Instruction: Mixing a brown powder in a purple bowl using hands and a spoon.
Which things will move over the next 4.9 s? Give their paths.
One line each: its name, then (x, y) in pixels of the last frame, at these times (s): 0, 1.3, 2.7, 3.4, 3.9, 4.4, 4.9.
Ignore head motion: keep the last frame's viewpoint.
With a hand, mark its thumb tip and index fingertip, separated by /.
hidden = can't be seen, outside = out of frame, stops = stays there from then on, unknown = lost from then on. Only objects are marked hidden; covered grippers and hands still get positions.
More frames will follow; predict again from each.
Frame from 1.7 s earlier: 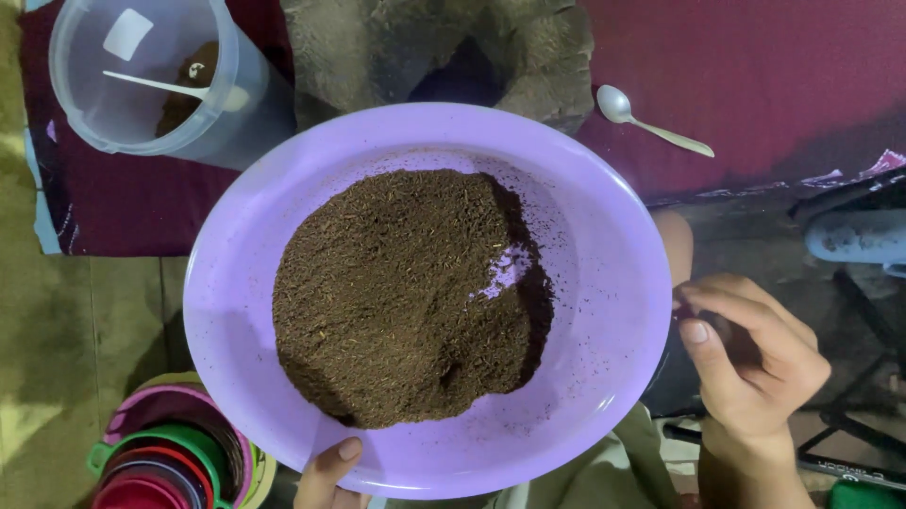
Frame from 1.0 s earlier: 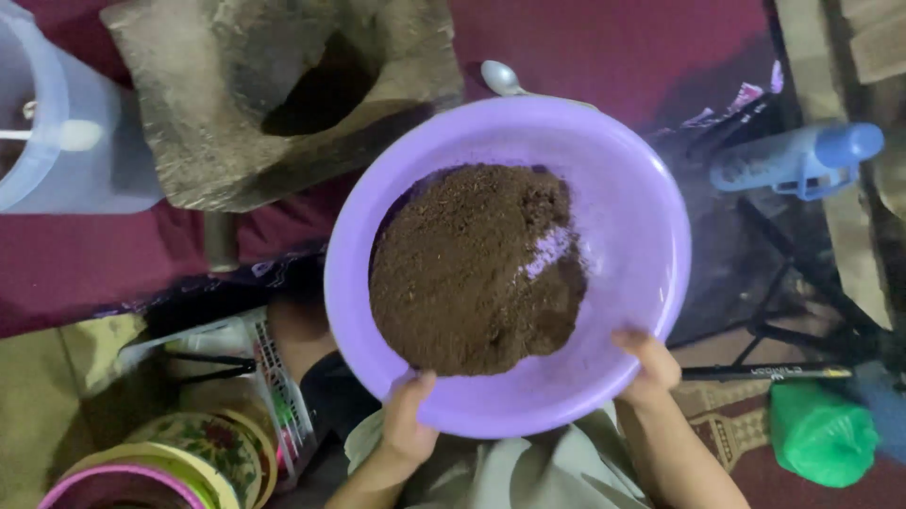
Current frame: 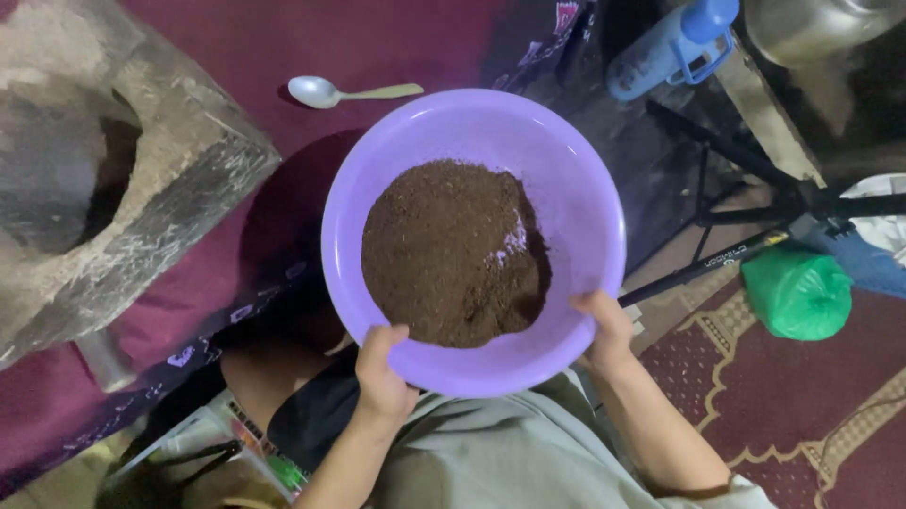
purple plastic bowl of brown powder: (473, 243) (346, 298) (320, 335) (354, 318) (357, 316) (337, 308) (348, 310)
metal spoon: (355, 95) (355, 95) (514, 216) (414, 234) (428, 220) (428, 234) (421, 229)
left hand: (399, 330)/(395, 343) (317, 452)/(341, 417) (320, 497)/(322, 482) (361, 486)/(346, 477) (347, 462)/(328, 443) (332, 475)/(332, 454) (350, 464)/(347, 459)
right hand: (576, 301)/(559, 278) (534, 207)/(508, 186) (598, 249)/(588, 239) (417, 240)/(413, 240) (422, 211)/(426, 212) (423, 218)/(428, 221) (415, 212)/(417, 210)

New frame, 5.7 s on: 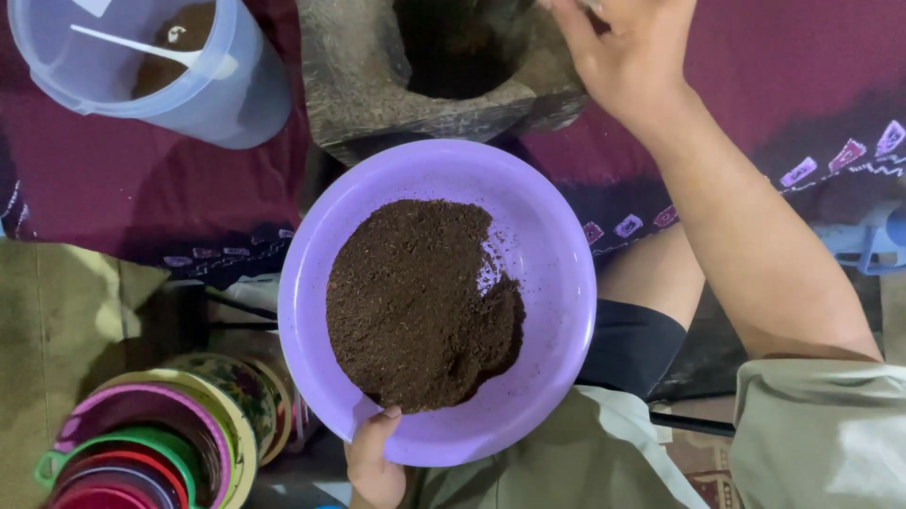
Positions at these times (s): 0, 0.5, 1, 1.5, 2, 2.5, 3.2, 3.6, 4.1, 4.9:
purple plastic bowl of brown powder: (436, 303) (437, 293) (456, 290) (452, 288) (456, 286) (438, 293) (470, 284) (493, 262) (488, 265) (641, 290)
metal spoon: (633, 225) (602, 210) (586, 246) (576, 257) (602, 207) outside (665, 90) (645, 114) stops
left hand: (396, 425)/(391, 414) (401, 438)/(378, 443) (412, 434)/(383, 436) (409, 433)/(388, 439) (409, 412)/(410, 400) (394, 406)/(393, 401) (391, 408)/(398, 398) (420, 390)/(421, 379) (421, 391)/(422, 379) (518, 364)/(516, 353)

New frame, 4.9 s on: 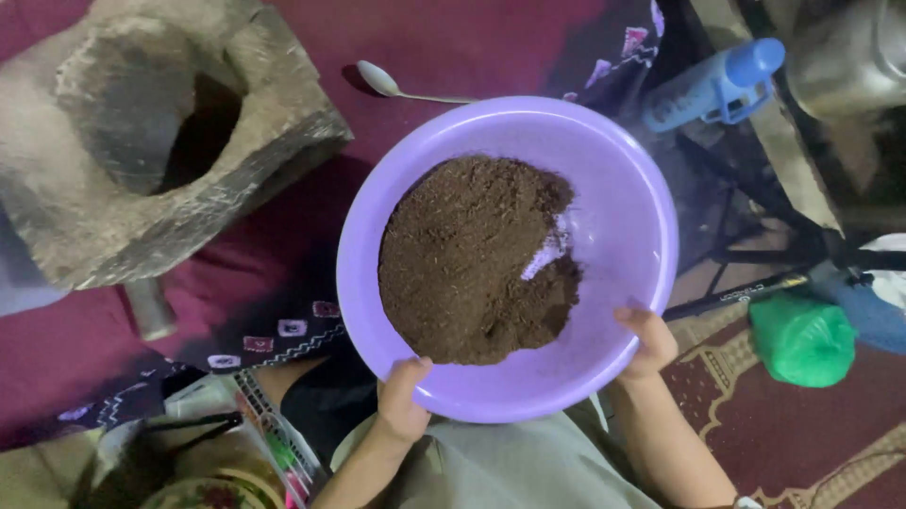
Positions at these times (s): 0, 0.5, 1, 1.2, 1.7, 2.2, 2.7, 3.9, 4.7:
purple plastic bowl of brown powder: (507, 259) (527, 271) (536, 257) (521, 278) (507, 286) (507, 276) (496, 282) (487, 289) (467, 244)
left hand: (436, 375)/(429, 367) (431, 378)/(441, 386) (442, 366)/(436, 366) (431, 375)/(430, 375) (427, 386)/(419, 389) (428, 376)/(428, 372) (426, 372)/(421, 367) (416, 376)/(410, 380) (401, 359)/(393, 371)
right hand: (614, 311)/(609, 294) (640, 342)/(639, 330) (659, 324)/(653, 258) (644, 322)/(630, 268) (631, 320)/(614, 264) (625, 313)/(613, 278) (618, 313)/(600, 272) (605, 316)/(602, 317) (586, 305)/(581, 299)

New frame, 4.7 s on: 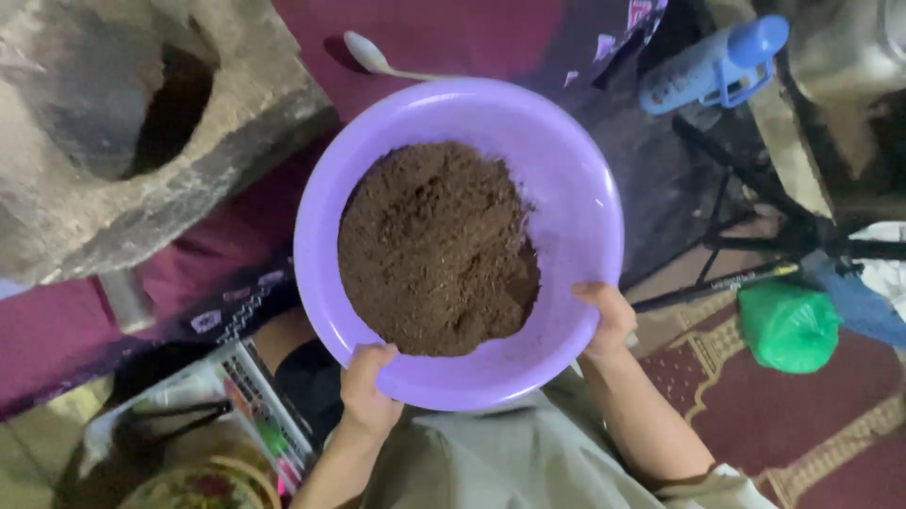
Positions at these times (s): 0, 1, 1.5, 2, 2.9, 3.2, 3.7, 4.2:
purple plastic bowl of brown powder: (459, 245) (430, 280) (351, 293) (265, 324) (351, 301) (381, 300) (396, 300) (410, 303)
metal spoon: (405, 75) (405, 75) (405, 75) (407, 98) (536, 243) (486, 272) (457, 256) (463, 233)
left hand: (391, 362)/(383, 375) (383, 436)/(370, 416) (346, 472)/(341, 457) (278, 475)/(298, 486) (363, 479)/(334, 467) (372, 491)/(366, 470) (383, 492)/(379, 469) (393, 491)/(389, 466)
right hand: (577, 306)/(573, 301) (575, 302)/(550, 280) (496, 108)/(506, 73) (430, 101)/(438, 99) (643, 262)/(666, 255) (571, 292)/(601, 285) (511, 269)/(519, 267) (513, 230)/(519, 231)

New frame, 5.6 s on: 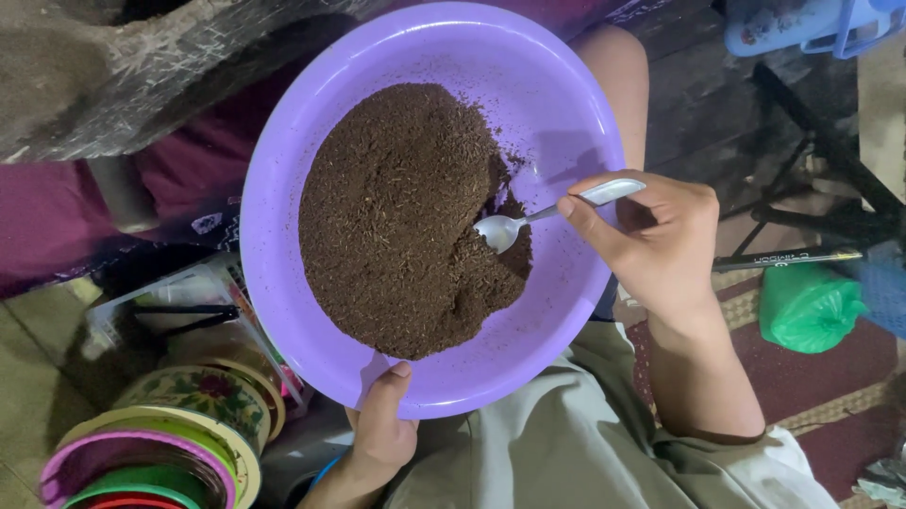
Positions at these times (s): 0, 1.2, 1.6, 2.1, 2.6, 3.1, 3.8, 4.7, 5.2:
purple plastic bowl of brown powder: (432, 211) (362, 234) (353, 240) (357, 252) (346, 253) (354, 243) (362, 241) (357, 232) (338, 236)
metal spoon: (558, 208) outside outside (353, 204) (390, 219) (424, 176) (449, 194) (452, 205) outside
left hand: (405, 385)/(403, 371) (360, 376)/(357, 363) (360, 396)/(357, 386) (349, 406)/(328, 360) (348, 424)/(341, 409) (361, 409)/(347, 391) (374, 412)/(360, 403) (361, 395)/(352, 390) (353, 371)/(343, 366)
right hand: (563, 196)/(572, 191) outside outside (402, 203)/(406, 214) (439, 208)/(429, 223) (456, 174)/(462, 197) (461, 174)/(464, 173) (462, 182)/(471, 176) outside

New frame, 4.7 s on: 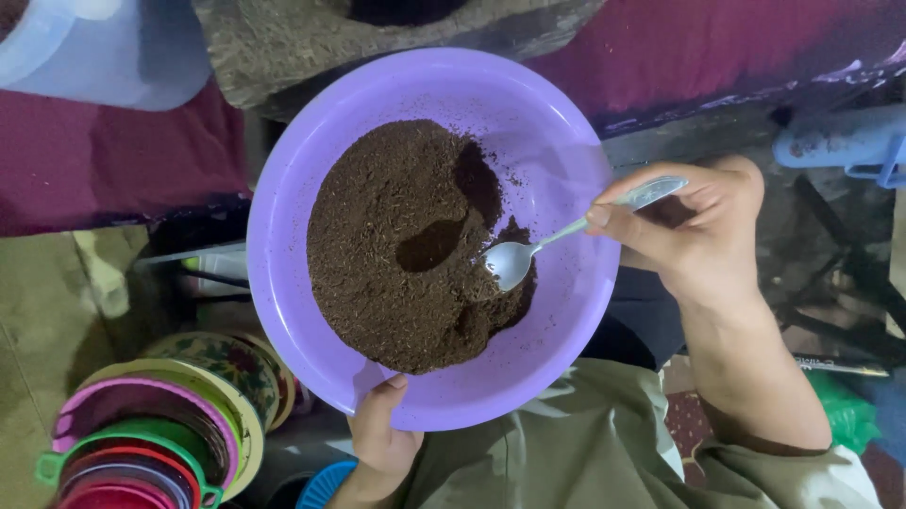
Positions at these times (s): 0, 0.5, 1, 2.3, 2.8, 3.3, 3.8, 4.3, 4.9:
purple plastic bowl of brown powder: (433, 239) (411, 239) (433, 261) (652, 205) (678, 225) (671, 244) (699, 272) (683, 258) (670, 243)
metal spoon: (580, 223) outside outside outside outside outside outside hidden hidden
left hand: (403, 392)/(396, 385) (394, 369)/(386, 362) (385, 380)/(395, 374) (527, 245)/(508, 253) (560, 249)/(542, 263) (545, 269)/(538, 270) (534, 297)/(515, 306) (547, 290)/(527, 294) (510, 305)/(501, 312)
right hand: (584, 208)/(595, 204) outside outside (749, 287)/(724, 242) (759, 307)/(739, 269) (758, 331)/(746, 284) (805, 390)/(807, 331) (807, 336)/(796, 282) (812, 346)/(798, 267)

